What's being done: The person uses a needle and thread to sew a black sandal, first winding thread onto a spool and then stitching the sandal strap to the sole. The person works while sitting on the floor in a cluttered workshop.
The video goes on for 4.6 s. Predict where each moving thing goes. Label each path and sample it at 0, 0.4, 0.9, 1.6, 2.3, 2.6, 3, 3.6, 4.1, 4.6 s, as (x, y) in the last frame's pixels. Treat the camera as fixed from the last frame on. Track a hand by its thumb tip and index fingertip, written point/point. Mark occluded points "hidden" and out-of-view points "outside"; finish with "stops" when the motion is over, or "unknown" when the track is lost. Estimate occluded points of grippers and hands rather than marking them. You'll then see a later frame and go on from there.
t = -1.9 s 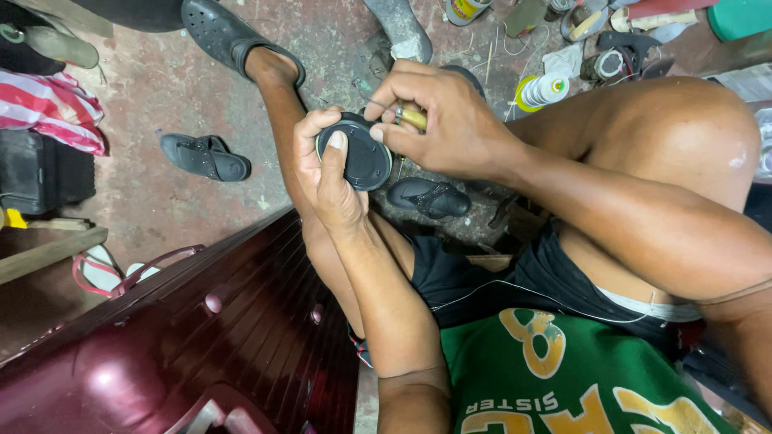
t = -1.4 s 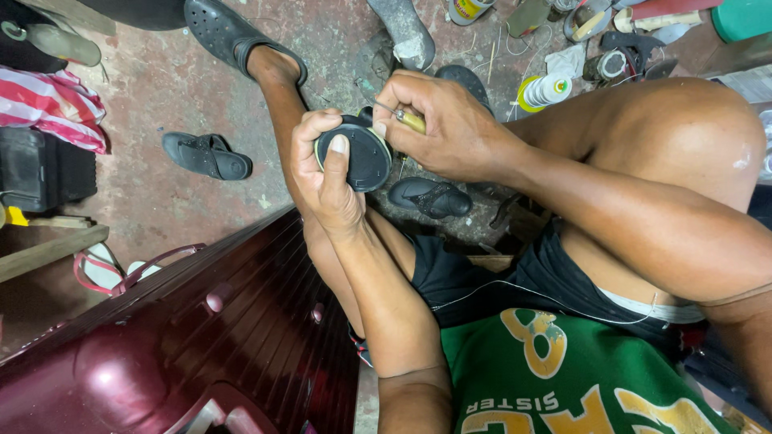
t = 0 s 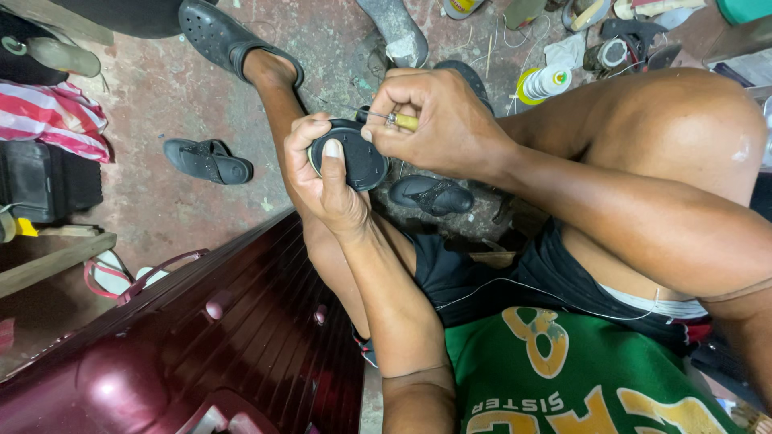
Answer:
wooden-handled sewing awl: (398, 121) (399, 118) (396, 106) (464, 98) (441, 90) (430, 86) (418, 82) (417, 81) (429, 78) (418, 92)
round black pad with pale yellow rim: (346, 156) (347, 156) (347, 142) (368, 81) (335, 118) (331, 121) (354, 113) (358, 111) (360, 104) (354, 113)
black plastic ring lid: (350, 158) (350, 158) (351, 143) (383, 84) (389, 108) (412, 87) (389, 82) (391, 82) (399, 65) (386, 81)
left hand: (335, 145)/(322, 129) (335, 143)/(319, 124) (324, 143)/(307, 101) (296, 120)/(316, 81) (320, 152)/(321, 117) (312, 155)/(308, 119) (356, 156)/(333, 121) (326, 163)/(332, 114) (332, 161)/(316, 131) (328, 141)/(319, 128)
right hand: (372, 135)/(383, 131) (368, 133)/(377, 128) (365, 133)/(368, 102) (411, 66)/(402, 44) (400, 83)/(388, 60) (425, 58)/(405, 37) (372, 115)/(369, 54) (376, 104)/(373, 58) (376, 107)/(382, 39) (370, 132)/(372, 60)

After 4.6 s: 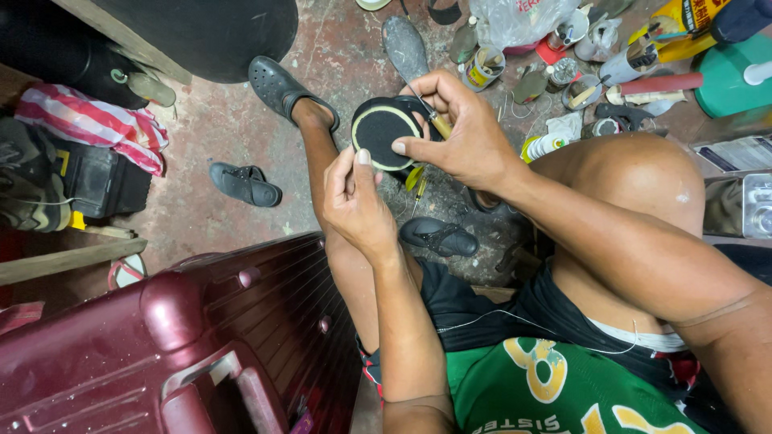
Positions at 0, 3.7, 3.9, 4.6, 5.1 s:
wooden-handled sewing awl: (437, 122) hidden hidden (560, 122) (517, 116)
black sandal with studded strap: (439, 236) (439, 236) (439, 236) (430, 239) (439, 184)
left hand: (363, 156)/(357, 146) (406, 163)/(406, 167) (432, 184)/(424, 185) (443, 224)/(438, 224) (421, 202)/(418, 183)
right hand: (397, 148)/(405, 97) outside/(735, 183) (530, 119)/(519, 136) (545, 113)/(526, 138) (502, 121)/(488, 136)

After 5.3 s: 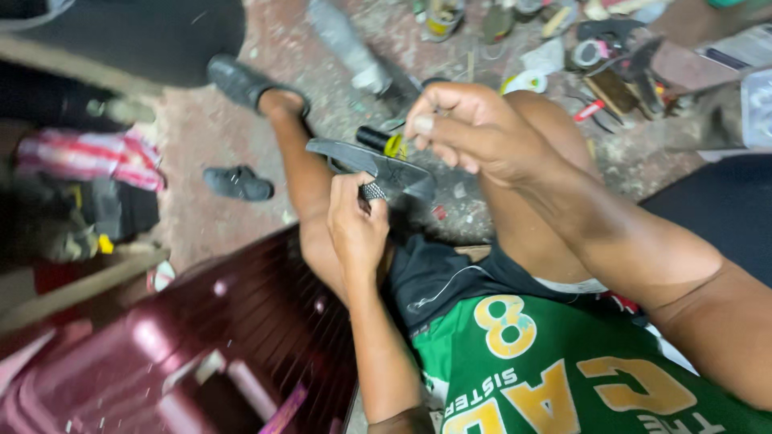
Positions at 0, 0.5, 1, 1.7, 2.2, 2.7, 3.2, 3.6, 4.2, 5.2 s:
wooden-handled sewing awl: (471, 110) (481, 146) (490, 177) (497, 167) (502, 158) (530, 166) (494, 182) (470, 208) (485, 222) (484, 209)
black sandal with studded strap: (372, 170) (331, 281) (315, 302) (495, 158) (525, 108) (477, 135) (466, 127) (433, 155) (405, 166) (396, 179)
length of black thread: hidden hidden (464, 218) (489, 147) (508, 134) (535, 116) (538, 127) (517, 139) (502, 147) (389, 258)
left hand: (375, 198)/(368, 183) (363, 257)/(341, 260) (348, 272)/(331, 274) (418, 207)/(413, 193) (438, 190)/(435, 176) (420, 202)/(411, 192) (430, 205)/(427, 192) (423, 220)/(416, 208) (417, 226)/(393, 207) (348, 270)/(350, 309)
right hand: (421, 121)/(414, 132) (372, 180)/(366, 192) (489, 213)/(485, 208) (658, 29)/(647, 27) (524, 152)/(502, 130) (504, 191)/(499, 178) (527, 180)/(513, 169) (491, 212)/(487, 193) (453, 257)/(444, 192) (452, 242)/(440, 188)

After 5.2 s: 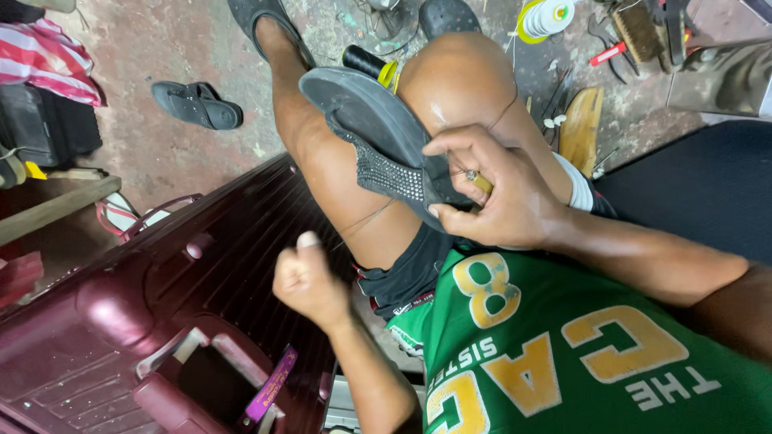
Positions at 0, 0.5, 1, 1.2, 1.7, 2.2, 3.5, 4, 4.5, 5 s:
wooden-handled sewing awl: (476, 180) (470, 184) (467, 188) (458, 194) (485, 198) (449, 184) (454, 162) (440, 182) (427, 200) (423, 197)
black sandal with studded strap: (384, 147) (379, 152) (378, 149) (375, 149) (376, 158) (377, 154) (379, 152) (380, 161) stops
length of black thread: (365, 221) (356, 225) (344, 229) (345, 226) (345, 223) (496, 114) (482, 101) (461, 147) (454, 163) (451, 163)
left hand: (320, 232)/(321, 274) (295, 230)/(300, 245) (403, 199)/(400, 198) (408, 207)/(402, 225) (402, 207)/(403, 227) (385, 213)/(380, 233) (420, 214)/(396, 209) (399, 206)/(393, 196) stops
right hand: (437, 213)/(430, 152) (436, 218)/(428, 159) (437, 215)/(422, 159) (434, 219)/(415, 163) (478, 245)/(450, 144) (446, 211)/(454, 182) (433, 173)/(448, 183) (513, 146)/(491, 140) (457, 209)/(435, 192) (456, 206)/(433, 188)

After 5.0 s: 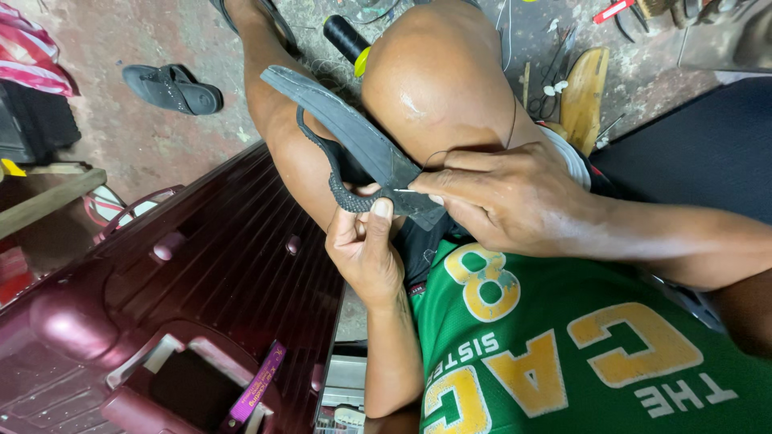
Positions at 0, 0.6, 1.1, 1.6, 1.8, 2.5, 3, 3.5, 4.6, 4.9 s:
wooden-handled sewing awl: (410, 192) (411, 187) (416, 185) (448, 170) (461, 163) (511, 139) (534, 87) (530, 89) hidden hidden
black sandal with studded strap: (356, 148) (355, 146) (362, 144) (365, 136) (361, 136) (392, 121) (430, 113) (419, 122) (369, 147) (365, 150)
length of black thread: (439, 153) (436, 152) (337, 221) (343, 216) (344, 215) (345, 225) (333, 236) (451, 211) hidden hidden
left hand: (382, 201)/(377, 186) (395, 200)/(382, 186) (407, 200)/(395, 183) (409, 195)/(398, 190) (405, 195)/(399, 189) (316, 255)/(301, 244) (438, 232)/(425, 229) (423, 264)/(431, 266) (389, 198)/(403, 200) (400, 201)/(399, 197)
right hand: (447, 200)/(420, 181) (456, 207)/(430, 177) (485, 220)/(436, 179) (457, 201)/(453, 193) (426, 196)/(420, 187) (481, 159)/(481, 151) (512, 109)/(516, 112) (500, 117)/(507, 122) (442, 195)/(448, 179) (438, 197)/(443, 182)

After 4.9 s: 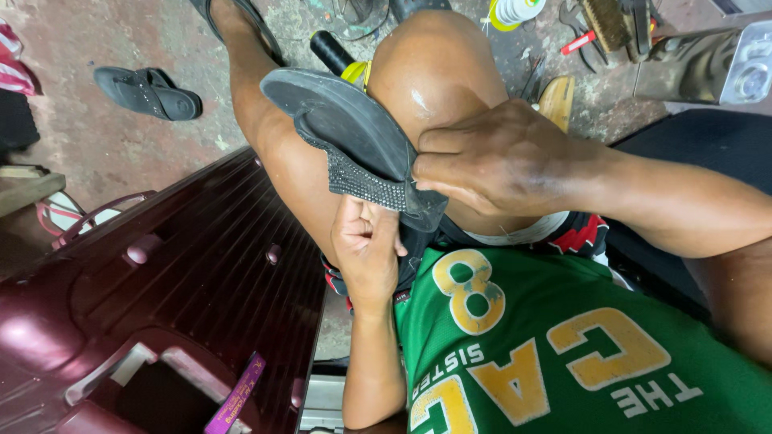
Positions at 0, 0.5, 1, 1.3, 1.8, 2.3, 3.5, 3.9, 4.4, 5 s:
wooden-handled sewing awl: hidden hidden (506, 123) (508, 139) (510, 167) (512, 196) hidden (441, 199) (430, 190) (451, 189)
length of black thread: hidden hidden (460, 159) (450, 177) (449, 196) (456, 209) (484, 110) (483, 123) (357, 232) (488, 114)
left hand: (389, 200)/(387, 196) (391, 194)/(373, 157) (379, 212)/(374, 198) (426, 227)/(394, 219) (396, 207)/(389, 200) (424, 217)/(406, 178) (391, 237)/(364, 218) (376, 211)/(370, 208) (305, 235)/(302, 252) (381, 208)/(376, 235)
right hand: (429, 191)/(435, 175) (436, 194)/(447, 177) (484, 153)/(530, 121) (482, 186)/(508, 152) (464, 223)/(462, 178) (481, 224)/(478, 211) (466, 200)/(434, 162) (417, 243)/(403, 170) (403, 225)/(388, 157) (435, 232)/(411, 151)

